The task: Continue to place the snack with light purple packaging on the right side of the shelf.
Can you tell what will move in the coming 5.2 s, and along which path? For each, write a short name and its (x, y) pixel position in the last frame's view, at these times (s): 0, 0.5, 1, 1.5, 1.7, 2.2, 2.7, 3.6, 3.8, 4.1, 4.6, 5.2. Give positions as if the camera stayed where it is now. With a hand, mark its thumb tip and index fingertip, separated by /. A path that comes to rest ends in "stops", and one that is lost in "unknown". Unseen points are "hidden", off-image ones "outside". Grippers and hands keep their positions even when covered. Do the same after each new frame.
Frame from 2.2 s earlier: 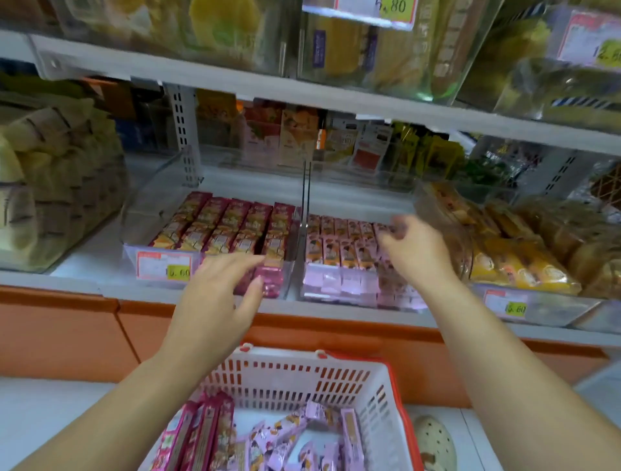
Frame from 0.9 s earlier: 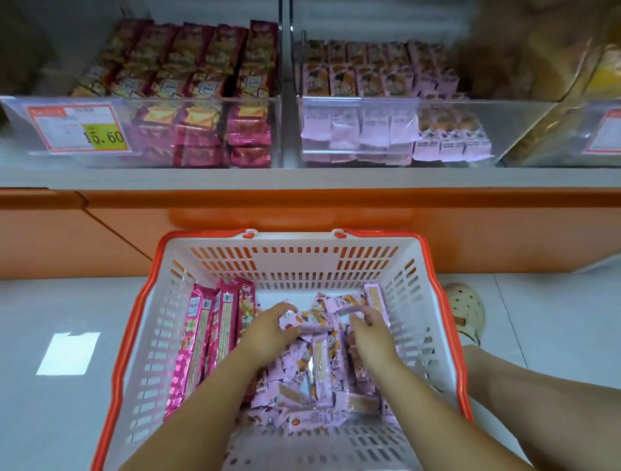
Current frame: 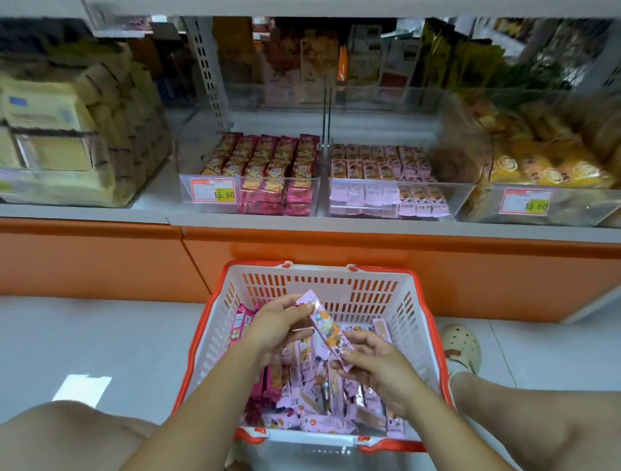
light purple snack bar: (327, 330) (388, 183) (404, 177) stops
light purple snack bar: (335, 391) (335, 391) (335, 391) (335, 391) (335, 391) (334, 370) (336, 354) (340, 345) (343, 337) (358, 276) (423, 155) (419, 177)
left hand: (312, 307)/(315, 303) (333, 179)/(335, 163) (309, 179)/(311, 166) (296, 191)/(300, 175) (313, 266)/(319, 253) (303, 358)/(309, 347) (308, 347)/(307, 344) (322, 329)/(334, 322) (330, 316)/(340, 319) (347, 262)/(359, 262) (313, 181)/(310, 176) (303, 187)/(301, 168)
right hand: (343, 356)/(341, 339) (393, 196)/(394, 171) (406, 181)/(414, 176) (421, 140)/(425, 122) (379, 237)/(373, 226) (332, 389)/(344, 375) (335, 365)/(342, 353) (337, 371)/(348, 350) (337, 358)/(349, 339) (356, 297)/(362, 284) (420, 159)/(432, 144) (430, 161)/(430, 147)

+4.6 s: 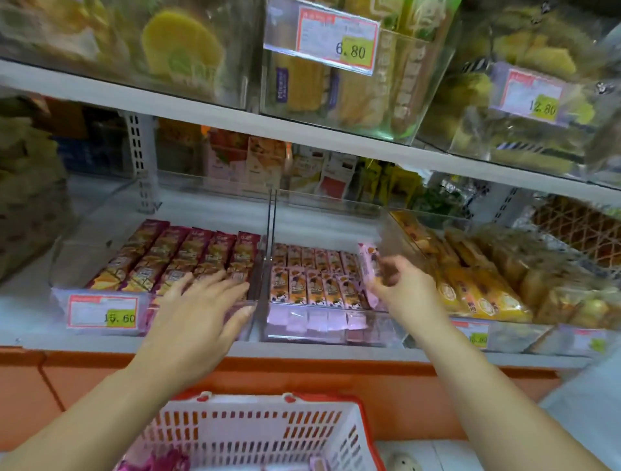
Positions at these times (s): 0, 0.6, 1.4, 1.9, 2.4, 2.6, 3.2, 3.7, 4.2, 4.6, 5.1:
light purple snack bar: (371, 275) (366, 296) stops
light purple snack bar: outside outside outside outside outside outside (297, 465) (395, 257) (387, 296) stops
left hand: (249, 306)/(246, 290) (235, 317)/(235, 286) outside outside outside outside outside (278, 272)/(267, 227) stops
right hand: (368, 280)/(379, 264) (379, 285)/(377, 267) outside outside outside outside/(287, 469) (317, 439)/(309, 423) (396, 228)/(388, 214) (378, 274)/(372, 270) (387, 272)/(368, 274) (397, 283)/(373, 275)

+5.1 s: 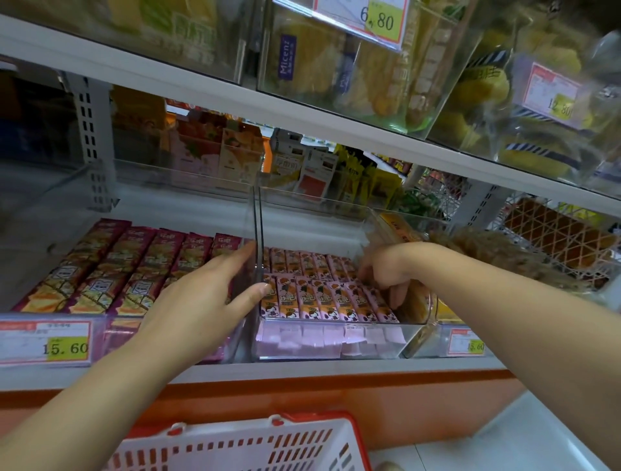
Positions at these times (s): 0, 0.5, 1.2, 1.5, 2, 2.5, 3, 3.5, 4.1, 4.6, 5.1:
light purple snack bar: hidden outside outside outside outside (301, 464) (299, 239) (267, 252) stops
left hand: (270, 279)/(253, 225) (226, 454)/(237, 416) outside outside outside (274, 389)/(279, 377) (270, 283)/(253, 234) (268, 286)/(255, 234) outside outside outside
right hand: (393, 290)/(364, 280) outside/(300, 462) outside outside outside outside/(303, 421) (293, 236)/(300, 233) (271, 243)/(280, 249) outside outside outside

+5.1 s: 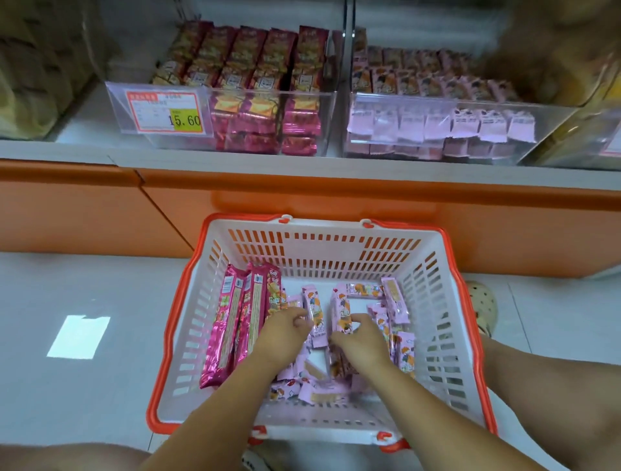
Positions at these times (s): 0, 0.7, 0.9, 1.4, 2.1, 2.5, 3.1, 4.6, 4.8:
light purple snack bar: (342, 315) (347, 322) (352, 314) outside (376, 44) (377, 49) stops
light purple snack bar: hidden hidden hidden hidden hidden hidden (346, 340) (346, 304) (350, 302)
left hand: (308, 315)/(313, 309) (331, 288)/(332, 287) (333, 279)/(337, 280) (358, 15)/outside (357, 27)/outside (278, 54)/(284, 31) (311, 314)/(313, 294) (337, 288)/(328, 274) (342, 286)/(339, 274)
right hand: (333, 333)/(345, 319) (342, 354)/(355, 326) (347, 344)/(359, 314) (462, 50)/(476, 11) (365, 59)/(382, 64) outside (353, 332)/(349, 320) (345, 345)/(355, 313) (346, 344)/(358, 310)

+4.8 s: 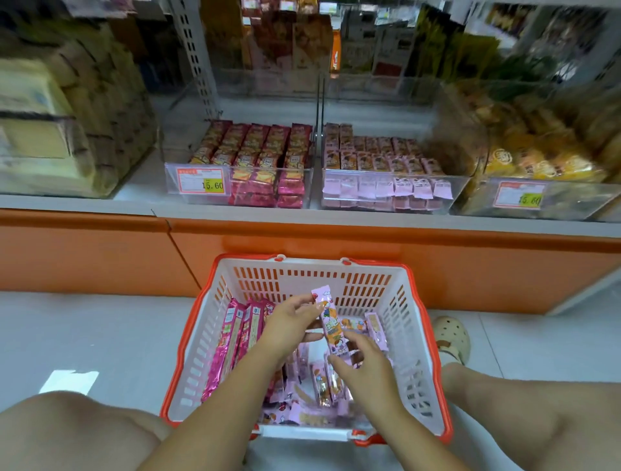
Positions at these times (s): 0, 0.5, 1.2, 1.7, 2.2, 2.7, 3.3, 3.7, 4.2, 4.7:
light purple snack bar: (331, 321) (361, 194) (361, 136) (359, 133) (360, 133) stops
light purple snack bar: hidden hidden hidden hidden hidden hidden hidden hidden (308, 333) (322, 338)
left hand: (322, 305)/(321, 297) (339, 174)/(340, 159) (325, 132)/(315, 103) (324, 133)/(314, 106) (306, 157)/(302, 120) (304, 161)/(303, 124) (278, 328)/(282, 315) (282, 329)/(287, 322) (296, 315)/(290, 307) (311, 315)/(311, 310)
right hand: (327, 354)/(336, 327) (359, 216)/(359, 205) (353, 138)/(370, 143) (355, 141)/(371, 150) (356, 141)/(353, 127) (362, 136)/(355, 125) (335, 316)/(332, 308) (289, 366)/(302, 346) (317, 341)/(304, 335) (328, 346)/(318, 346)

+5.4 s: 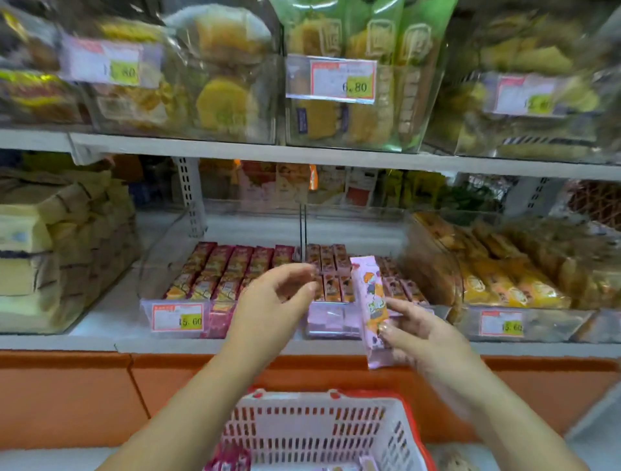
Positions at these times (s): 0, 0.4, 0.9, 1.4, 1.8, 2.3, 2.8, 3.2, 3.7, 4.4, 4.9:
light purple snack bar: (372, 311) (367, 238) (352, 258) stops
light purple snack bar: outside outside outside outside outside outside outside (346, 460) (389, 237) (369, 261) (363, 268)
left hand: (311, 282)/(314, 263) (310, 269)/(297, 236) (311, 273)/(299, 238) (302, 417)/(309, 387) outside outside outside outside (317, 278)/(307, 243) (317, 275)/(303, 233) (304, 457)/(311, 423)
right hand: (378, 326)/(374, 299) (364, 242)/(369, 241) (352, 256)/(364, 265) (392, 383)/(387, 360) outside outside outside outside/(340, 462) (384, 244)/(391, 230) (374, 246)/(381, 241) outside/(362, 455)

